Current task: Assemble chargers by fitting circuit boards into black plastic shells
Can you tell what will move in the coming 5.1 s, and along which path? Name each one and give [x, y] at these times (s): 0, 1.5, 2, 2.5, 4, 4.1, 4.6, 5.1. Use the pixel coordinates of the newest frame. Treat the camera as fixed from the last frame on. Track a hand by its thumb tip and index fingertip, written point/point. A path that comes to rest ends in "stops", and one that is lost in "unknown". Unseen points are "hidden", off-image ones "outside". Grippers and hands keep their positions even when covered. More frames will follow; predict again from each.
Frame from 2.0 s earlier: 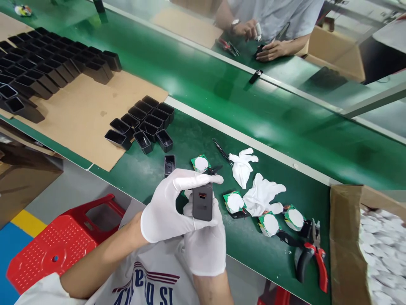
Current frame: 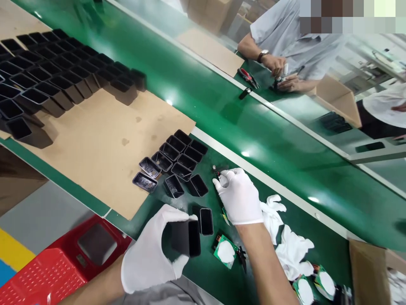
black plastic charger shell: [198, 186] [284, 262] [295, 298] outside outside outside [275, 297] [268, 303]
green circuit board with white pad and black plug cap: [220, 176] [324, 287] outside outside outside outside [289, 304] outside
left hand: [182, 251]/[191, 220] [278, 264]/[311, 259] [302, 285]/outside [298, 301]/[312, 290] outside/[302, 275] outside/[301, 276] outside/[296, 280] outside/[286, 287]
right hand: [217, 179]/[219, 174] outside/[305, 251] outside/[334, 268] outside outside/[295, 272] outside/[296, 273] outside/[279, 266] outside

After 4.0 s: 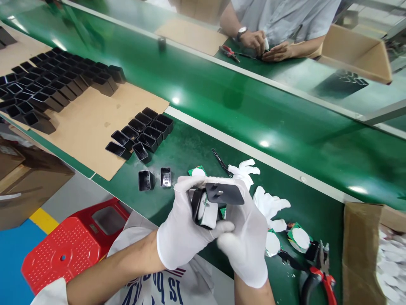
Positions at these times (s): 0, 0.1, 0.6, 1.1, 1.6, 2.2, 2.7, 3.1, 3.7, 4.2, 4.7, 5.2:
black plastic charger shell: [204, 209] [204, 209] [200, 209] [196, 216] [195, 223] [194, 223] [195, 221] [195, 221] [195, 220] [199, 214] [188, 212] [183, 255]
green circuit board with white pad and black plug cap: [210, 210] [210, 210] [209, 211] [243, 236] [222, 240] [207, 230] [202, 225] [198, 220] [201, 222] [203, 219] [194, 217] [195, 259]
left hand: [228, 220]/[207, 180] [229, 219]/[204, 179] [228, 223]/[207, 187] [214, 223]/[204, 197] [215, 221]/[208, 199] [224, 241]/[207, 200] [220, 242]/[206, 198] unknown
right hand: [198, 210]/[207, 182] [211, 202]/[209, 184] [191, 225]/[205, 186] [221, 245]/[244, 206] [200, 267]/[233, 211] [190, 254]/[219, 206] [184, 245]/[209, 202] [185, 230]/[201, 197] [200, 217]/[207, 202] [210, 221]/[222, 207] [185, 221]/[199, 204] [184, 282]/[187, 224]

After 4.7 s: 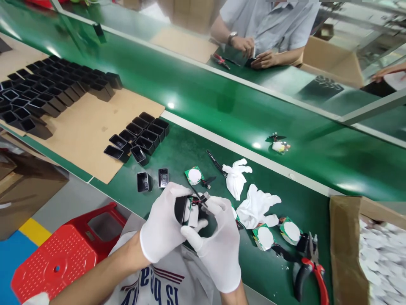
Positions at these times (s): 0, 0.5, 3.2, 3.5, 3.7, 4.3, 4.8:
black plastic charger shell: [186, 211] [186, 253] [225, 243] [222, 245] [212, 244] [210, 249] [208, 244]
green circuit board with white pad and black plug cap: [192, 213] [194, 253] hidden outside [260, 304] [237, 277] [227, 263]
left hand: [202, 216]/[191, 193] [196, 254]/[191, 239] [238, 275]/[252, 216] [230, 276]/[240, 217] [227, 269]/[235, 220] [228, 273]/[237, 228] [223, 265]/[227, 217]
right hand: [183, 217]/[196, 201] [184, 274]/[186, 222] unknown

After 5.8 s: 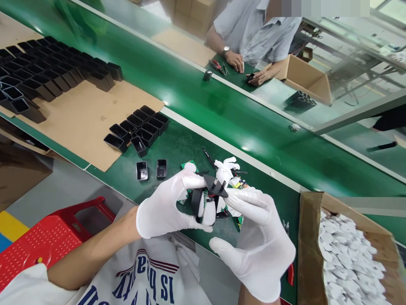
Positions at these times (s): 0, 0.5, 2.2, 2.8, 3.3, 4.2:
black plastic charger shell: [200, 204] [177, 197] [80, 150] [102, 146] stops
green circuit board with white pad and black plug cap: [207, 208] [184, 199] hidden [105, 144] stops
left hand: [215, 225]/[214, 191] [190, 212]/[187, 179] [95, 160]/[84, 127] [79, 158]/[67, 140] [104, 155]/[91, 142] [107, 156]/[92, 147]
right hand: [200, 234]/[226, 197] [177, 205]/[189, 188] unknown

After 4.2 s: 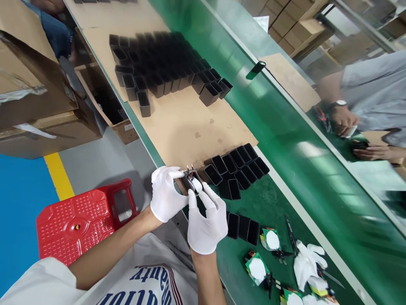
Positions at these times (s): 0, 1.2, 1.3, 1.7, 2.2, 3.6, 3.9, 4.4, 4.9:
black plastic charger shell: [192, 183] [186, 190] [185, 189] [175, 194] [184, 193] [188, 184] [187, 185] [187, 185] [186, 182]
green circuit board with white pad and black plug cap: [196, 183] [188, 191] [187, 190] [182, 199] [189, 196] hidden hidden hidden hidden
left hand: [186, 187]/[182, 176] [181, 198]/[185, 178] [178, 198]/[183, 179] [176, 202]/[183, 186] [182, 199]/[186, 181] [188, 185]/[186, 175] [188, 186]/[186, 176] [186, 186]/[186, 175] [182, 184]/[183, 175]
right hand: [194, 191]/[198, 190] [194, 194]/[205, 166] [191, 192]/[200, 165] [191, 195]/[190, 181] [194, 195]/[197, 180] [192, 183]/[190, 181] [194, 187]/[191, 180] [192, 187]/[190, 178] [189, 184]/[187, 174]

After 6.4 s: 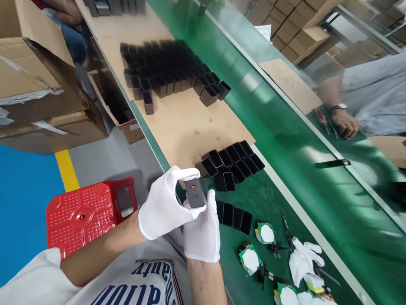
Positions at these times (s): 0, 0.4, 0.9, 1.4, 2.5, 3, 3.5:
black plastic charger shell: [195, 192] [188, 170] [226, 197] [295, 247] [336, 221] [309, 197] [309, 197]
circuit board with yellow transformer and black plug cap: [315, 283] [315, 283] [315, 283] [315, 283] [315, 283] [315, 283] [312, 292]
left hand: [198, 199]/[196, 175] [159, 178]/[149, 154] [193, 210]/[185, 176] [285, 258]/[307, 225] [328, 233]/[333, 219] unknown
right hand: [211, 188]/[192, 184] [185, 174]/[188, 167] unknown

